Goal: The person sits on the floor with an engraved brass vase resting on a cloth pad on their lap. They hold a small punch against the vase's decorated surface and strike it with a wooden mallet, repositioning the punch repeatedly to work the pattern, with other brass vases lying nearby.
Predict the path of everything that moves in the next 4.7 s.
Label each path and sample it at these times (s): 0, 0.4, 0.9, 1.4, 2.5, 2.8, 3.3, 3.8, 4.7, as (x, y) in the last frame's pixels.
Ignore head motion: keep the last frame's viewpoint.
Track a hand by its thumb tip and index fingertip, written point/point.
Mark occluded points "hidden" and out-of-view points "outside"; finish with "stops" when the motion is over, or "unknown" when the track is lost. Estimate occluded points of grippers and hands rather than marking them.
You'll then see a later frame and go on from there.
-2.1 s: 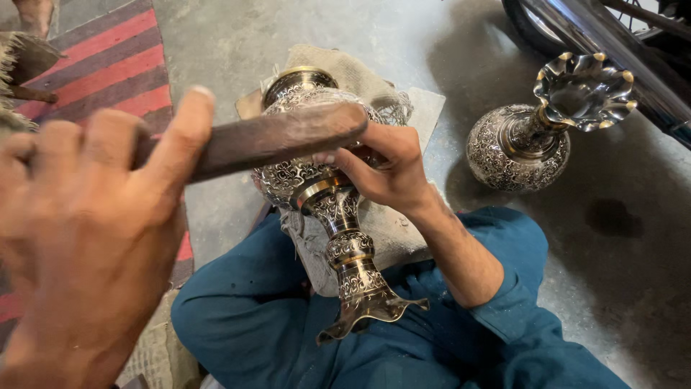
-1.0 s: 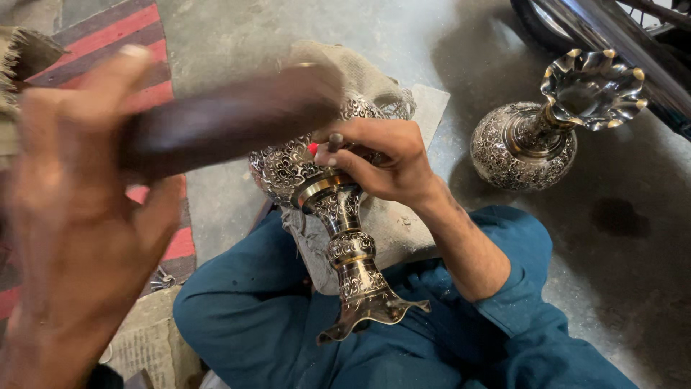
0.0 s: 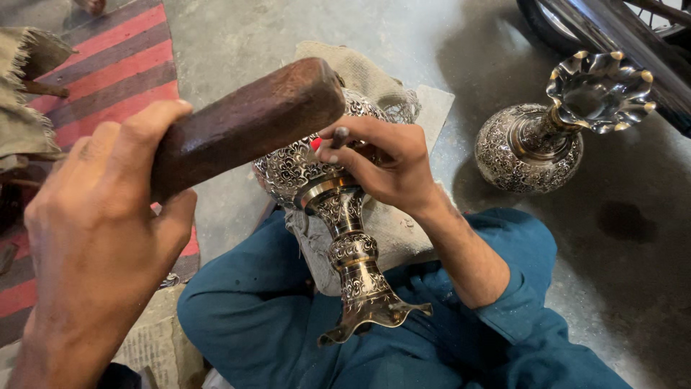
dark wooden mallet: (205, 143) (251, 234) (379, 307) (429, 252) (456, 237) (451, 237) (427, 251) (449, 252) (412, 274)
small metal punch with red tape: (333, 138) (388, 226) (424, 283) (459, 243) (483, 227) (473, 227) (446, 237) (471, 243) (489, 229)
left hand: (180, 194)/(173, 117) (210, 233)/(229, 198) (355, 312)/(383, 297) (414, 258)/(433, 243) (448, 249)/(454, 234) (439, 243)/(452, 230) (422, 260)/(428, 248) (444, 255)/(449, 249) (417, 279)/(408, 272)
right hand: (329, 154)/(323, 134) (338, 203)/(331, 189) (425, 290)/(421, 286) (459, 248)/(458, 247) (479, 232)/(479, 226) (472, 229)/(470, 226) (448, 241)/(446, 237) (472, 245)/(469, 243) (489, 230)/(489, 227)

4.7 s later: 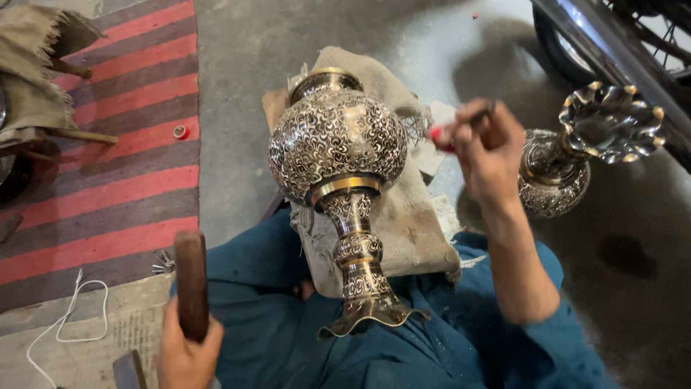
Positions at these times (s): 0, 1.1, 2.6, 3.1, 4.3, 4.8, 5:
dark wooden mallet: (193, 303) (300, 321) (382, 304) (325, 278) (319, 246) (327, 229) (341, 211)
small metal punch with red tape: (462, 122) hidden (468, 264) (414, 215) (395, 236) (396, 216) (401, 206)
left hand: (213, 319)/(180, 292) (306, 336)/(288, 314) (394, 310)/(382, 290) (346, 293)/(331, 272) (296, 262)/(314, 224) (311, 226)/(336, 199) (315, 218)/(340, 189)
right hand: (461, 126)/(461, 116) (429, 253)/(432, 259) (467, 272)/(466, 262) (407, 226)/(409, 209) (389, 243)/(393, 232) (394, 221)/(398, 207) (395, 213)/(401, 199)

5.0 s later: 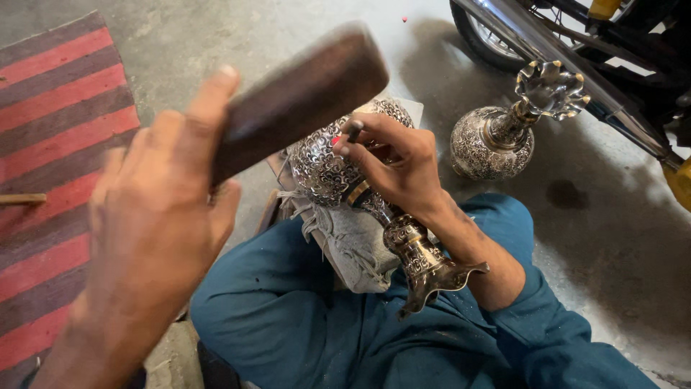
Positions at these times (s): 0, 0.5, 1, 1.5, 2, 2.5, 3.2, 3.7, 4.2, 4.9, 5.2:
dark wooden mallet: (250, 130) (236, 151) (231, 168) (214, 199) (209, 231) (184, 253) (139, 278) (129, 281) (125, 301) (127, 319) (216, 374)
small metal punch with red tape: (348, 134) (344, 142) (341, 150) (326, 172) (318, 197) (301, 214) (263, 239) (245, 252) (267, 241) (300, 226) (284, 255)
left hand: (210, 157)/(236, 78) (222, 156)/(241, 90) (206, 161)/(231, 113) (195, 194)/(210, 153) (205, 232)/(204, 188) (178, 256)/(170, 214) (119, 273)/(112, 237) (121, 299)/(97, 260) (116, 304)/(78, 275) (139, 348)/(105, 311) (241, 380)/(223, 359)
right hand: (342, 146)/(344, 122) (344, 144)/(344, 124) (344, 157)/(339, 140) (330, 181)/(323, 165) (324, 204)/(318, 191) (306, 222)/(297, 210) (270, 246)/(253, 226) (252, 258)/(236, 247) (252, 268)/(235, 254) (297, 231)/(290, 213) (288, 269)/(276, 248)

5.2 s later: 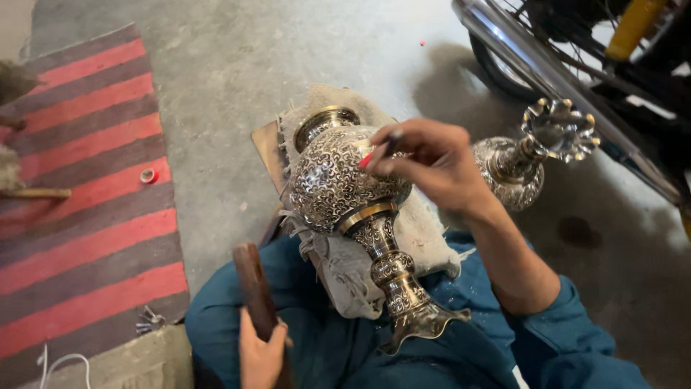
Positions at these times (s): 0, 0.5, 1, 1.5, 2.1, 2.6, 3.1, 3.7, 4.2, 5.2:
dark wooden mallet: (261, 308) (268, 254) (319, 185) (336, 174) (343, 166) (327, 160) (332, 155) (335, 163) (296, 166) (332, 215)
small metal punch with red tape: (381, 149) (353, 144) (378, 141) hidden hidden (390, 128) (387, 136) (389, 139) (388, 137) (413, 134)
left hand: (285, 317)/(268, 295) (300, 270)/(264, 249) (307, 216)/(295, 169) (319, 191)/(321, 149) (325, 185)/(322, 141) (328, 187)/(312, 142) (326, 175)/(322, 139) (320, 176)/(324, 136) (320, 184)/(292, 155) (366, 221)/(343, 205)
right hand: (383, 164)/(375, 140) (356, 159)/(345, 144) (385, 153)/(372, 137) (392, 151)/(384, 143) (396, 145)/(387, 136) (395, 139)/(387, 125) (395, 145)/(386, 136) (398, 146)/(388, 137) (395, 147)/(386, 132) (412, 145)/(409, 133)

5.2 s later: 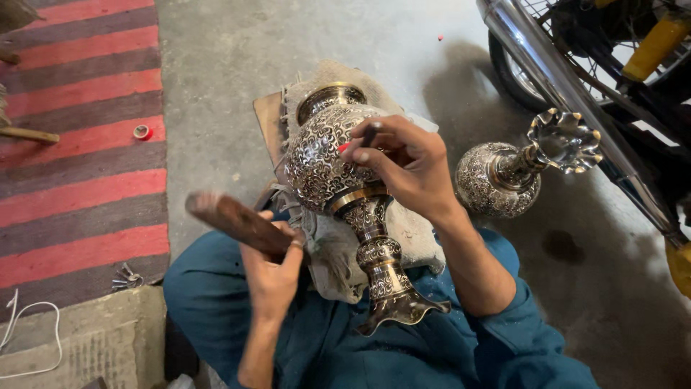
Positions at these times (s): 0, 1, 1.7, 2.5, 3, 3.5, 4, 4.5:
dark wooden mallet: (250, 229) (285, 194) (288, 196) (303, 199) (301, 203) (309, 197) (294, 186) (299, 206)
small metal punch with red tape: (362, 137) (377, 160) (385, 164) (385, 173) (381, 180) (388, 179) (393, 176) (394, 184)
left hand: (297, 243)/(268, 217) (275, 238)/(255, 180) (257, 225)/(265, 164) (289, 237)/(284, 178) (282, 221)/(288, 164) (287, 221)/(285, 162) (290, 228)/(287, 166) (277, 221)/(285, 168)
right hand: (358, 153)/(355, 134) (378, 174)/(371, 153) (385, 176)/(377, 162) (391, 189)/(380, 174) (392, 190)/(381, 179) (397, 193)/(387, 181) (402, 192)/(390, 176) (401, 194)/(389, 182)

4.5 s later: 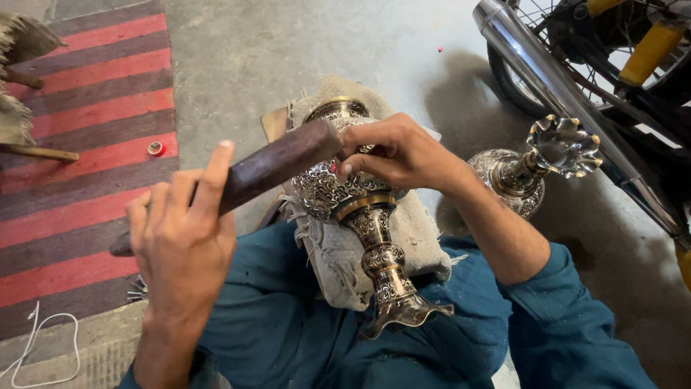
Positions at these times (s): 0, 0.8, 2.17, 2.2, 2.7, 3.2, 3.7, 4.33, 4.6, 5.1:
dark wooden mallet: (240, 183) (256, 203) (258, 261) (256, 261) (247, 157) (263, 108) (256, 116) (272, 86) (242, 100) (249, 95)
small metal punch with red tape: (337, 161) (333, 164) (375, 144) (376, 143) (376, 146) (372, 147) (372, 152) (375, 145) (372, 147) (380, 144)
left hand: (224, 200)/(216, 142) (263, 242)/(234, 193) (312, 261)/(296, 245) (311, 262)/(297, 246) (239, 202)/(224, 135) (222, 139)/(259, 59) (240, 133)/(278, 58) (236, 112)/(270, 52) (230, 115)/(262, 50) (226, 142)/(232, 67)
right hand: (344, 171)/(332, 160) (339, 181)/(326, 161) (372, 159)/(368, 139) (372, 159)/(369, 139) (369, 159)/(373, 142) (363, 162)/(367, 144) (366, 163)/(370, 142) (367, 160)/(369, 136) (369, 158)/(373, 132) (375, 157)/(375, 137)

